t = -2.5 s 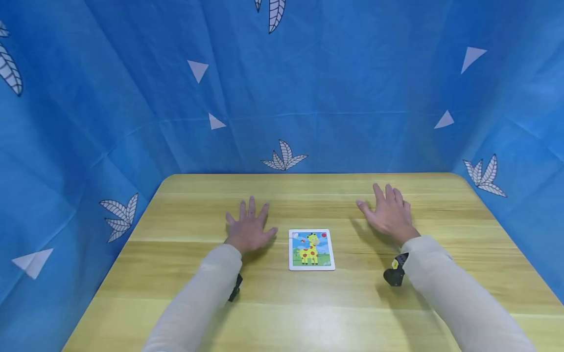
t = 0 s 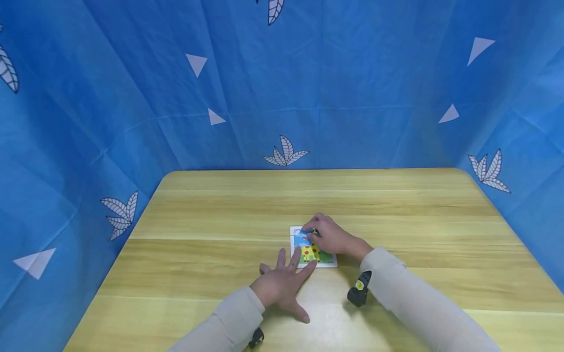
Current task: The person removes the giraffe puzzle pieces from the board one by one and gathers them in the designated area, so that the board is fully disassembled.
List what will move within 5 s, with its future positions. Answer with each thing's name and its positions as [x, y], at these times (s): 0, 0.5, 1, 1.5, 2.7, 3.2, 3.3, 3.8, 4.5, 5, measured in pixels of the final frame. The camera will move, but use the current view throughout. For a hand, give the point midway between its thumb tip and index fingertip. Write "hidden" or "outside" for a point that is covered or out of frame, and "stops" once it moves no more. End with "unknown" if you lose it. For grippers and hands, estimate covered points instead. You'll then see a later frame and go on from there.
blue puzzle piece with white cloud: [299, 235] [299, 235] [299, 235] [299, 235] [299, 235] [299, 234] [299, 233] [301, 234] [320, 226] [343, 226]
right hand: [306, 233] [305, 232] [305, 231] [305, 231] [304, 229] [302, 229] [302, 229] [303, 230] [320, 222] [343, 222]

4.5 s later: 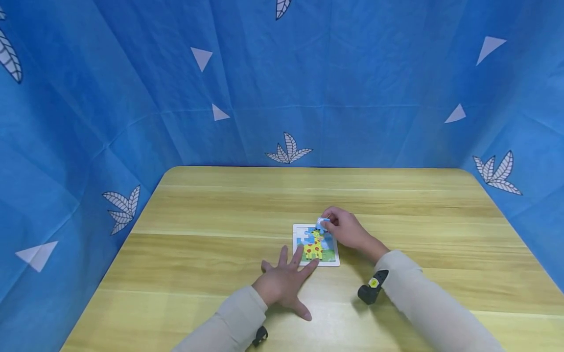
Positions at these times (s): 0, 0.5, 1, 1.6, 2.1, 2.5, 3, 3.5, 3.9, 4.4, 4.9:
blue puzzle piece with white cloud: [323, 224] [346, 225] [359, 225] stops
right hand: [322, 221] [346, 221] [359, 221] [359, 221] [358, 222] [357, 220] [355, 220] [352, 213] [340, 215] [324, 221] [311, 228]

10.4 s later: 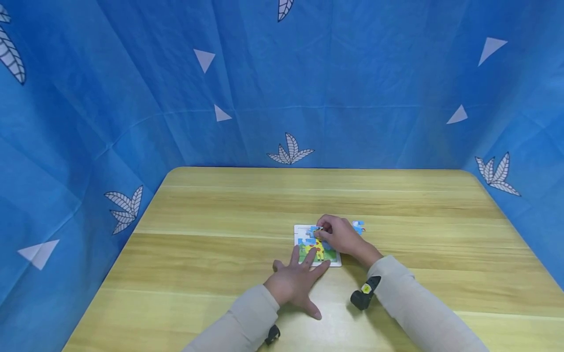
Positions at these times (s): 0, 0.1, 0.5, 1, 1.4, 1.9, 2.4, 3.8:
puzzle piece with giraffe head: [316, 231] [315, 230] [320, 225] [341, 218] [359, 217] [375, 223] stops
right hand: [317, 231] [317, 230] [323, 224] [342, 217] [360, 215] [375, 218] stops

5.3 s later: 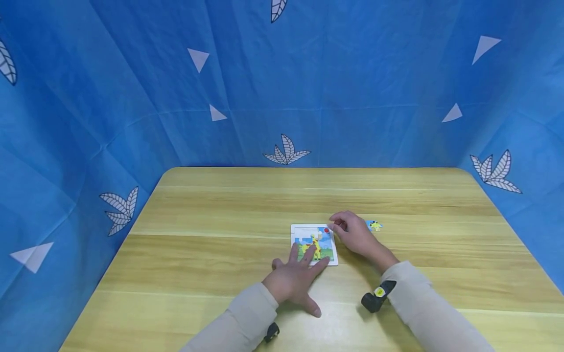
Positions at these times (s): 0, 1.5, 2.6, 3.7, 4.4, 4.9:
blue puzzle piece with red sun: [325, 233] [325, 233] [326, 232] [329, 228] [356, 224] [384, 223]
right hand: [331, 222] [322, 232] [321, 232] [328, 225] [356, 220] [384, 217]

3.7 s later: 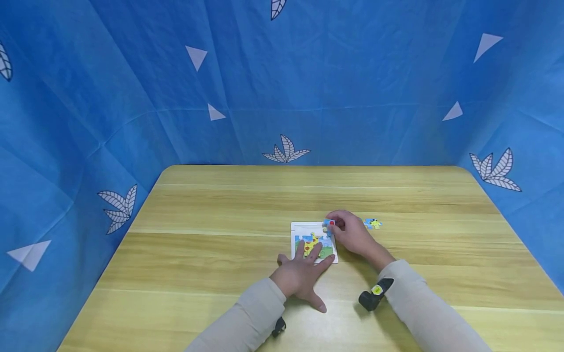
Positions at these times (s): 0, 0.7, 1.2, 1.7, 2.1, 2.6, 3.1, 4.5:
blue puzzle piece with red sun: [330, 226] [356, 222] [385, 221] [392, 224] [389, 224] [389, 224] hidden [390, 225]
right hand: [329, 223] [356, 218] [384, 215] [393, 218] [389, 219] [389, 218] [376, 210] [305, 235]

